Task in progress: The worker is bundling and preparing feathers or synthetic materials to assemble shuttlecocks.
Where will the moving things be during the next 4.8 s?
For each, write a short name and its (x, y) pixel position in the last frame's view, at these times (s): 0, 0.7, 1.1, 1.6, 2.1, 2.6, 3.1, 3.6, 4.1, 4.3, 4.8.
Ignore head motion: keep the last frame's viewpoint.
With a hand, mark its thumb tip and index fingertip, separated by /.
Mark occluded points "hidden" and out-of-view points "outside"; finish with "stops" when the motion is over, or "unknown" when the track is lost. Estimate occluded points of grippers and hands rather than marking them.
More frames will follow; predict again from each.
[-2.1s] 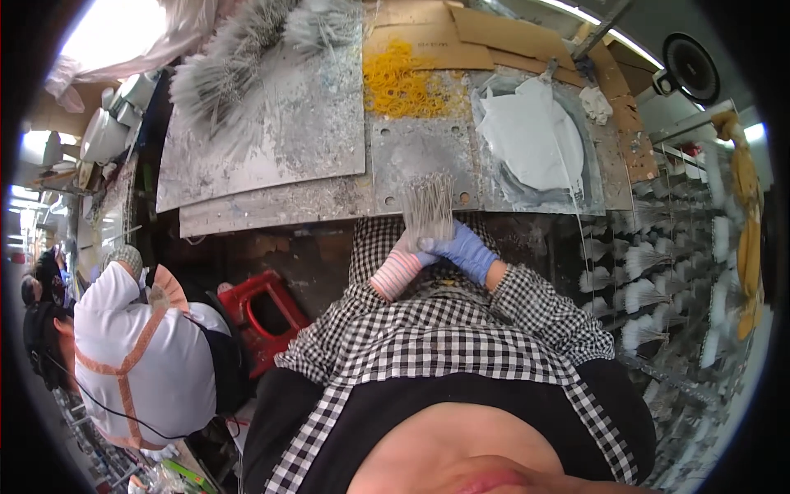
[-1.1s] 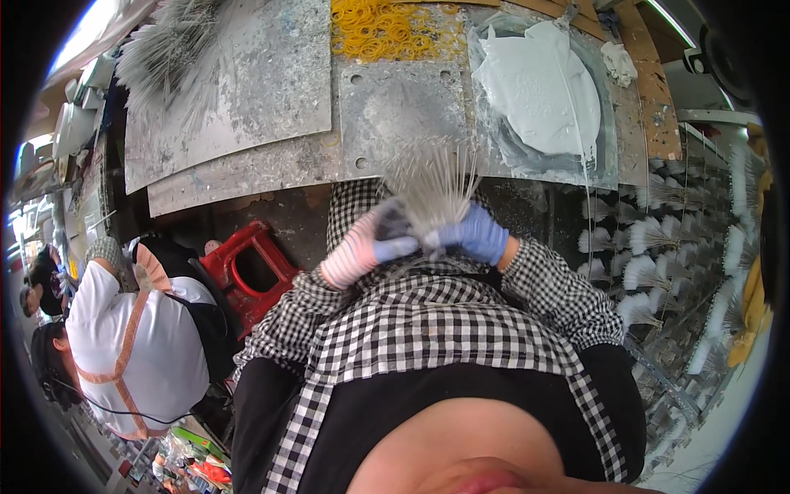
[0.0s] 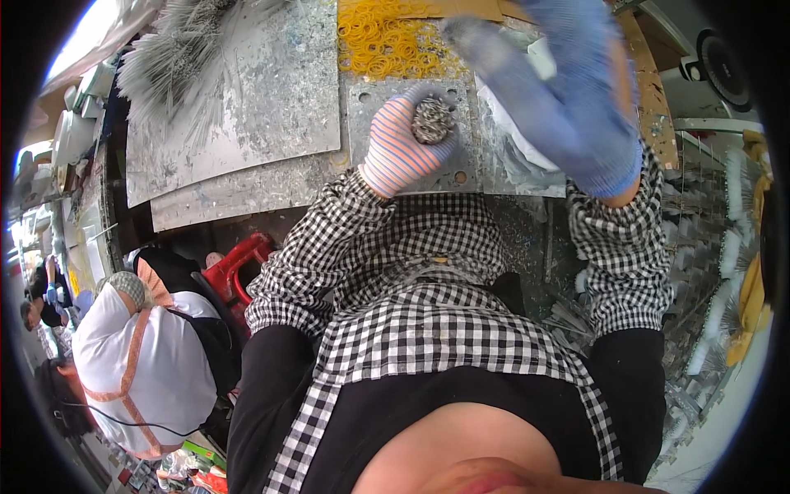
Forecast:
bundle of thin gray sticks: (432, 121) (414, 119) (403, 118) (405, 133) (433, 188) (426, 126) (424, 151) (425, 186) (415, 129) (425, 139) (420, 140)
left hand: (456, 131)/(447, 107) (447, 164)/(434, 137) (436, 124)/(423, 97) (438, 145)/(436, 119) (436, 253)/(481, 117) (454, 146)/(448, 106) (448, 171)/(440, 118) (464, 222)/(473, 114) (435, 137)/(425, 93) (443, 147)/(434, 120) (441, 148)/(427, 120)
right hand: (418, 95)/outside (342, 242)/(294, 175) (386, 194)/(332, 21) (396, 176)/(414, 101) (424, 245)/(405, 198) (406, 169)/(416, 109) (401, 192)/(403, 137) (418, 233)/(392, 165) (400, 160)/(402, 107) (407, 152)/(409, 111) (425, 103)/(421, 44)

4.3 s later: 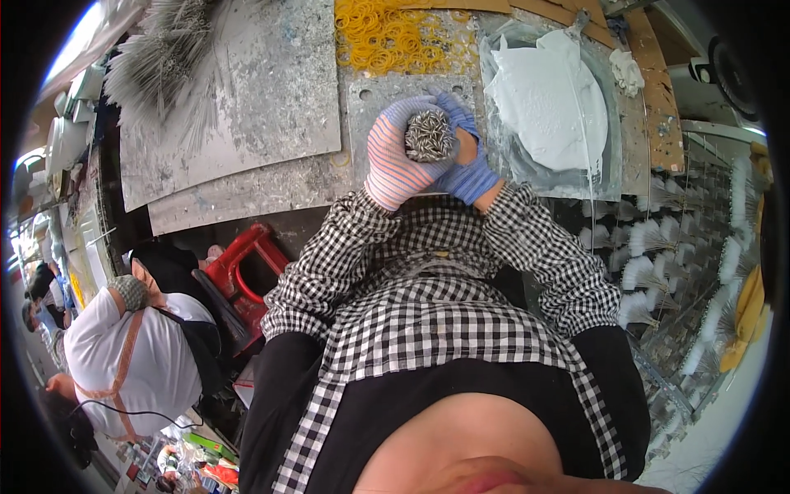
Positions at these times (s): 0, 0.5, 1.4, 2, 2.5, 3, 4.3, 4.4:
bundle of thin gray sticks: (428, 136) (423, 137) (423, 149) (411, 159) (372, 121) (464, 202) hidden hidden
left hand: (448, 146)/(438, 118) (445, 145)/(430, 117) (438, 150)/(430, 132) (421, 156)/(416, 143) (411, 134)/(407, 126) (450, 198)/(454, 168) (512, 115)/(503, 69) (529, 115)/(510, 83)
right hand: (410, 149)/(410, 105) (430, 106)/(425, 40) (405, 51)/(402, 41) (399, 56)/(396, 45) (473, 150)/(436, 148) (432, 146)/(437, 81) (394, 154)/(398, 93) (395, 148)/(399, 92)

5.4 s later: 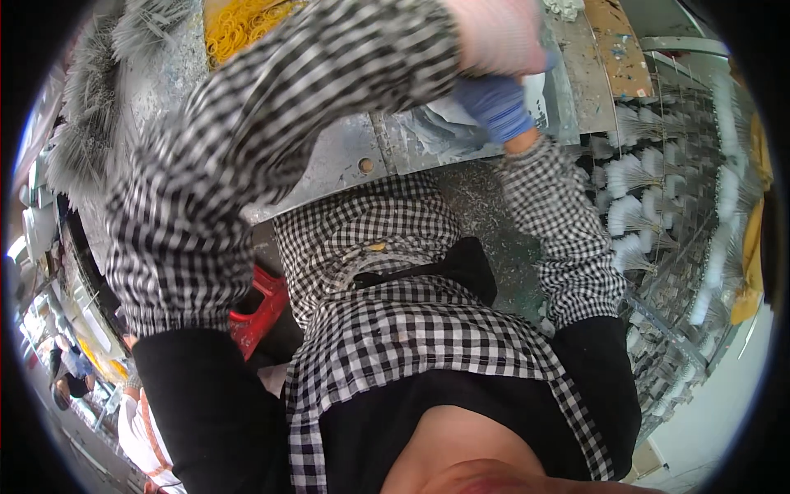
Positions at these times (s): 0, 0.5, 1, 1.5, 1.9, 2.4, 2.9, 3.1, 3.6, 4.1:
bundle of thin gray sticks: hidden hidden hidden (494, 58) (463, 108) (304, 146) (330, 144) (339, 143) (357, 148) (362, 181)
left hand: (549, 63)/(512, 49) (505, 39)/outside (525, 60)/(505, 27) (569, 41)/(549, 24) (351, 96)/(408, 128) (273, 141)/(308, 117) (289, 134)/(323, 109) (297, 135)/(328, 108) (358, 164)/(350, 124) (307, 148)/(351, 115)
right hand: (428, 80)/(439, 35) (451, 62)/(457, 40) (459, 67)/(472, 40) (445, 55)/(464, 30) (380, 105)/(408, 65) (411, 265)/(409, 268) (398, 220)/(399, 212) (395, 203)/(396, 188) (363, 183)/(362, 142) (368, 141)/(335, 117)

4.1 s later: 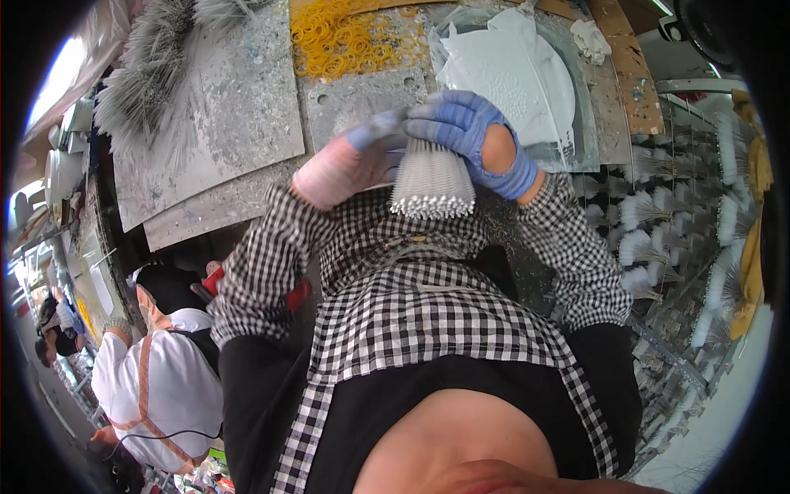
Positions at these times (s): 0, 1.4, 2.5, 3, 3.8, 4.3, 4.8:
bundle of thin gray sticks: (431, 170) (452, 96) (518, 84) (422, 129) (425, 128) (438, 113) (484, 81)
yellow rubber band: hidden hidden hidden hidden (403, 85) (430, 75) (487, 45)
left hand: (400, 130)/(423, 118) (471, 80)/(476, 64) (507, 93)/(525, 65) (401, 127)/(425, 114) (449, 105)/(444, 94) (462, 112)/(462, 83) (522, 78)/(514, 42)
right hand: (438, 140)/(417, 115) (469, 107)/(476, 91) (495, 97)/(504, 84) (545, 125)/(548, 115) (470, 159)/(475, 130) (477, 148)/(473, 130) (491, 117)/(498, 93)

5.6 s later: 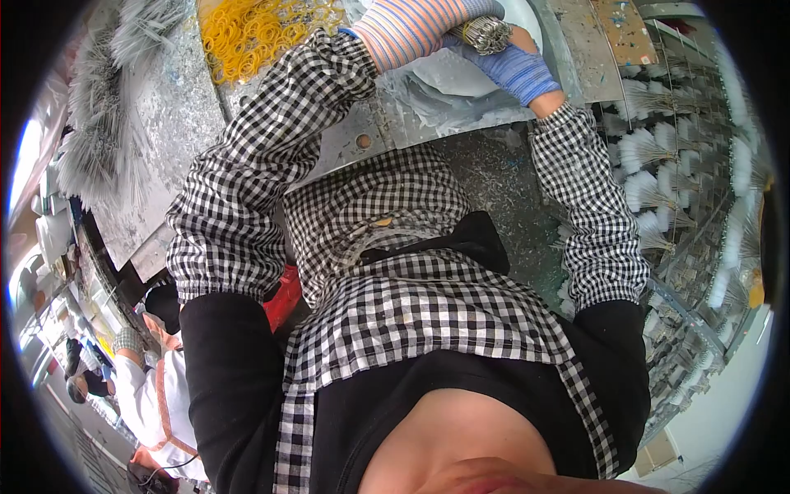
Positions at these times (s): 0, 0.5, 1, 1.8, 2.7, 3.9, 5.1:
bundle of thin gray sticks: (485, 36) (485, 38) (488, 36) (372, 130) hidden hidden hidden
left hand: (461, 34)/(501, 12) (462, 36)/(496, 14) (456, 38)/(495, 7) (299, 120)/(340, 86) unknown
right hand: (453, 43)/(465, 34) (449, 51)/(463, 34) (455, 48)/(464, 31) (134, 37)/(142, 21) unknown

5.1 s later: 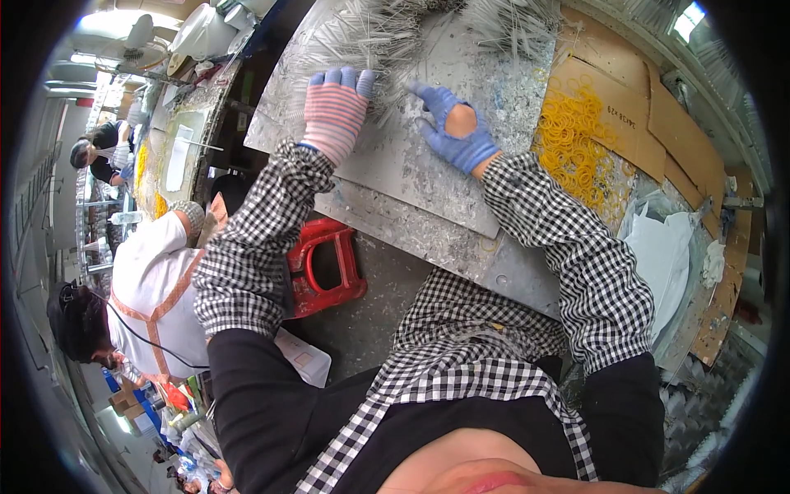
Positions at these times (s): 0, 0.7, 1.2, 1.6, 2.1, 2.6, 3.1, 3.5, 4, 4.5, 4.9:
bundle of thin gray sticks: (343, 68) (322, 93) (356, 117) (352, 123) (353, 147) (351, 110) (372, 110) (401, 130) (378, 173) (375, 197) (371, 206)
left hand: (360, 93)/(364, 75) (369, 93)/(367, 84) (376, 143)/(371, 118) (367, 124)/(367, 117) (378, 163)/(377, 127) (369, 133)/(362, 111) (406, 117)/(397, 112) (424, 145)/(421, 141) (400, 175)/(398, 150) (399, 187)/(399, 168) (400, 213)/(392, 186)
right hand: (420, 122)/(415, 102) (321, 77)/(320, 80) (364, 97)/(356, 89) (380, 91)/(365, 86) (373, 94)/(358, 90) (343, 91)/(340, 89) (390, 92)/(388, 85) (431, 75)/(420, 66) (392, 95)/(383, 82) (403, 147)/(398, 136) (429, 103)/(424, 93)

